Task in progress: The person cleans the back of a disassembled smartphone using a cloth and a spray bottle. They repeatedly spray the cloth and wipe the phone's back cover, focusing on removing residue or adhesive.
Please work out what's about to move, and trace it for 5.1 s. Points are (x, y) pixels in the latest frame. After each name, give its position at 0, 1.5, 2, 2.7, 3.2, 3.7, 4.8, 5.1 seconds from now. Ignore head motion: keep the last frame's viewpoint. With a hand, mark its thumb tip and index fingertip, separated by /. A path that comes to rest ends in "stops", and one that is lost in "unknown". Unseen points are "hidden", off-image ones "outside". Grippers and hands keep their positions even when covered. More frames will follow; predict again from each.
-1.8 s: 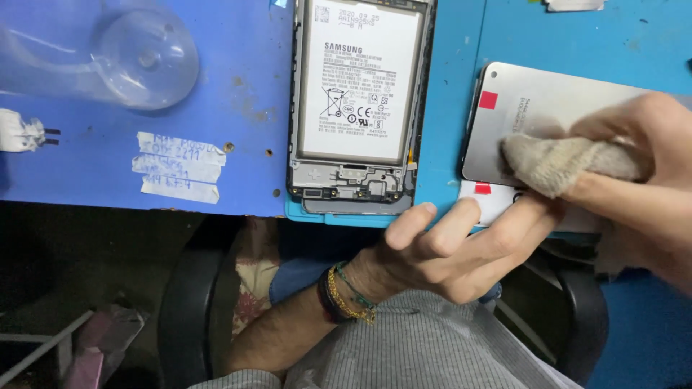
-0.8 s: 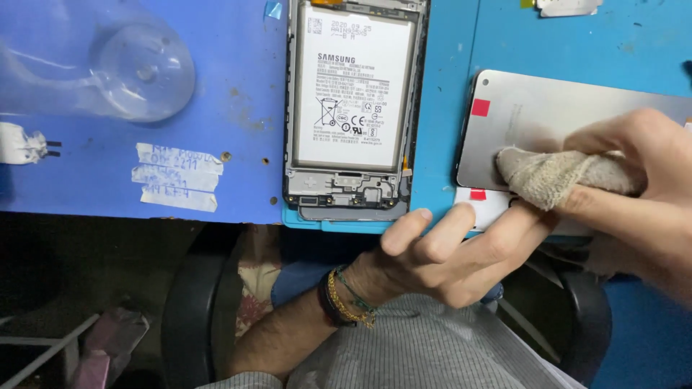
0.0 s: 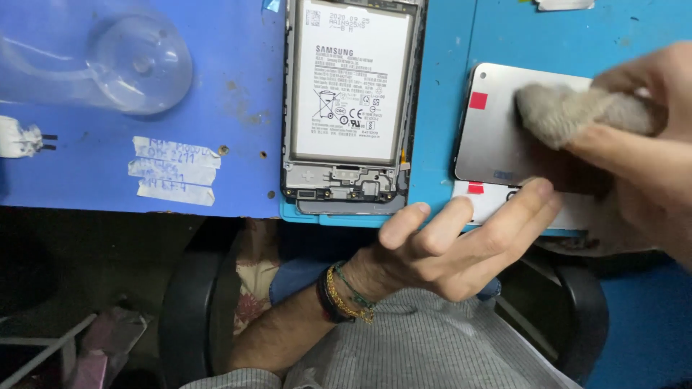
beige cleaning cloth: (582, 115) (548, 175) (554, 179) (548, 170) (552, 173) (584, 162) (551, 148) (553, 178)
right hand: (602, 138)/(550, 133) (554, 197)/(574, 150) (545, 204)/(622, 193) (541, 170)/(567, 133) (534, 171)/(572, 138) (558, 162)/(590, 131) (580, 200)/(558, 164) (543, 164)/(524, 117)

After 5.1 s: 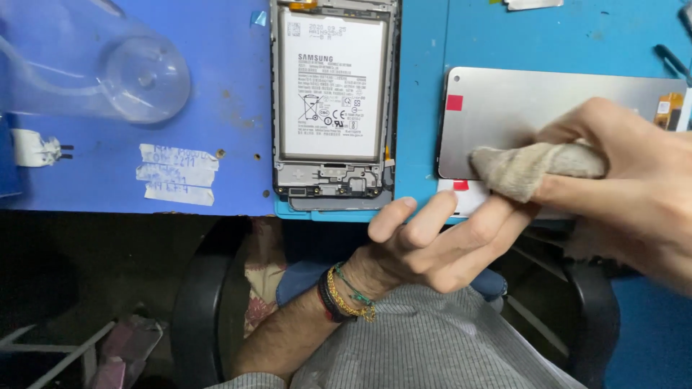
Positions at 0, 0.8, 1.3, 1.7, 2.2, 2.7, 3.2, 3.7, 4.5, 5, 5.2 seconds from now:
beige cleaning cloth: (532, 168) (589, 119) (588, 120) (591, 120) (641, 128) (674, 284) (457, 382) outside outside outside outside
clear plastic spray bottle: (89, 65) (89, 65) (89, 65) (89, 65) (89, 65) (89, 65) (89, 65) (183, 195) (295, 349) (310, 346) (301, 353)
left hand: (512, 214)/(530, 193) (538, 208)/(541, 189) (536, 207)/(543, 187) (540, 207)/(545, 187) (559, 187)/(563, 175) (561, 315)/(579, 275) outside outside outside outside outside
right hand: (522, 155)/(501, 111) (577, 157)/(583, 127) (542, 132)/(593, 114) (584, 144)/(593, 134) (617, 155)/(610, 140) (627, 265)/(620, 201) (491, 387)/(503, 365) unknown

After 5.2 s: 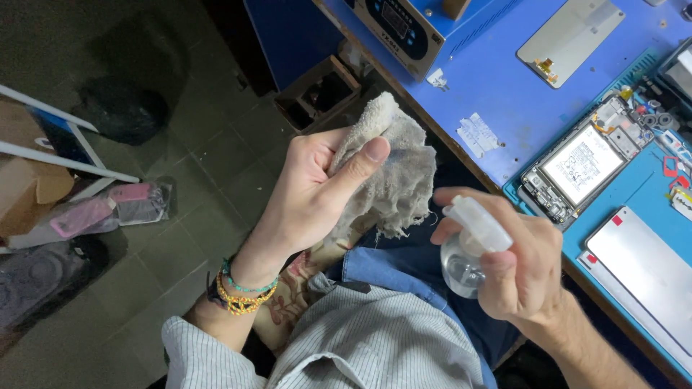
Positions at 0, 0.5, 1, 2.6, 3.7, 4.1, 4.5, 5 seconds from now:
beige cleaning cloth: (391, 171) (389, 174) (462, 194) hidden (673, 289) (679, 292) (668, 284) (659, 273)
clear plastic spray bottle: (469, 251) (551, 107) (515, 75) stops
left hand: (382, 146)/(331, 179) (404, 156)/(363, 175) (494, 196)/(493, 180) (673, 306)/(678, 304) (666, 298)/(676, 296) (664, 293)/(670, 291) (660, 293)/(668, 293) (658, 292)/(669, 292)
right hand: (497, 253)/(447, 205) (662, 37)/(594, 48) (606, 37)/outside unknown

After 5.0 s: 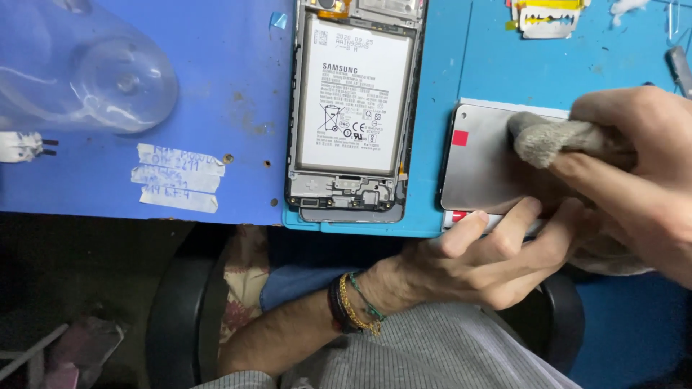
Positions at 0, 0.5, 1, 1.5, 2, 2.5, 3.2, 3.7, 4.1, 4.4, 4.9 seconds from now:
beige cleaning cloth: (562, 140) (571, 139) (578, 149) (602, 150) (596, 167) (602, 184) (544, 180) (580, 188) (568, 185) (592, 193) (550, 171)
left hand: (568, 242)/(583, 211) (587, 233)/(597, 210) (584, 251)/(593, 220) (581, 249)/(591, 220) (561, 261)/(570, 238) (575, 256)/(583, 229) (577, 257)/(590, 235) (582, 254)/(599, 234) (585, 257)/(603, 231) (583, 254)/(600, 230) (577, 261)/(596, 234)
right hand: (560, 157)/(607, 176) (581, 169)/(623, 185) (604, 168)/(591, 159) (587, 163)/(601, 169) (571, 199)/(570, 176) (585, 202)/(582, 200) (561, 230)/(560, 198) (584, 207)/(579, 200) (572, 218)/(571, 187) (573, 220)/(580, 194) (556, 210)/(563, 191)

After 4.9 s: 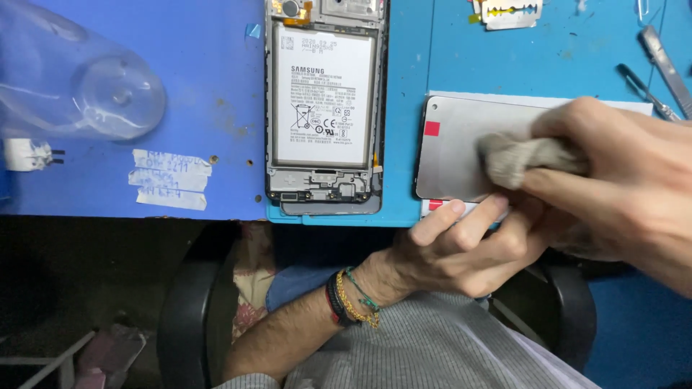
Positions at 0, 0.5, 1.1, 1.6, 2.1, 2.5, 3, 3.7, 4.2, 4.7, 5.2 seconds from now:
beige cleaning cloth: (528, 158) (496, 142) (519, 169) (537, 162) (509, 150) (479, 162) (487, 158) (490, 179) (492, 181) (509, 160) (502, 117)
left hand: (545, 240)/(565, 214) (539, 240)/(555, 218) (531, 234)/(555, 213) (541, 245)/(568, 212) (537, 242)/(569, 217) (529, 248)/(551, 222) (530, 248)/(555, 219) (525, 250)/(548, 226) (532, 242)/(552, 222) (528, 243)/(550, 224) (540, 246)/(560, 217)
right hand: (537, 195)/(542, 177) (518, 184)/(514, 152) (542, 200)/(498, 167) (529, 192)/(529, 161) (515, 185)/(504, 159) (518, 203)/(482, 163) (512, 176)/(499, 165) (530, 206)/(495, 185) (511, 208)/(495, 195) (518, 217)/(498, 181) (516, 161)/(508, 140)

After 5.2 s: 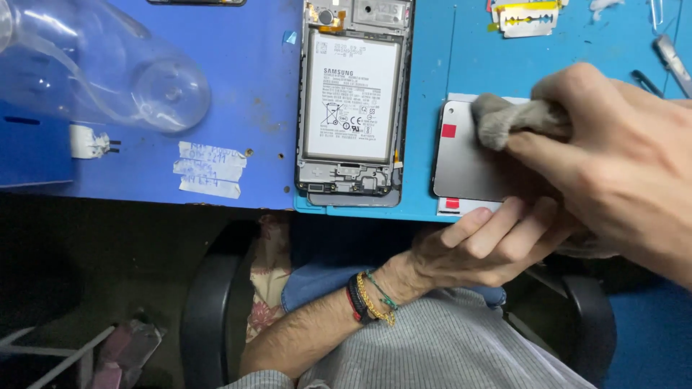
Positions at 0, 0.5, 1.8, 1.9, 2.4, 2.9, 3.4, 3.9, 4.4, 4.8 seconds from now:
beige cleaning cloth: (517, 119) (554, 130) (595, 180) (505, 181) (531, 182) (561, 171) (565, 160) (550, 170) (521, 177) (583, 164)
right hand: (530, 160)/(523, 140) (558, 168)/(563, 151) (585, 217)/(576, 200) (560, 220)/(540, 201) (571, 220)/(559, 206) (603, 200)/(575, 187) (565, 188)/(597, 180) (553, 192)/(585, 185) (526, 197)/(570, 204) (556, 199)/(569, 179)

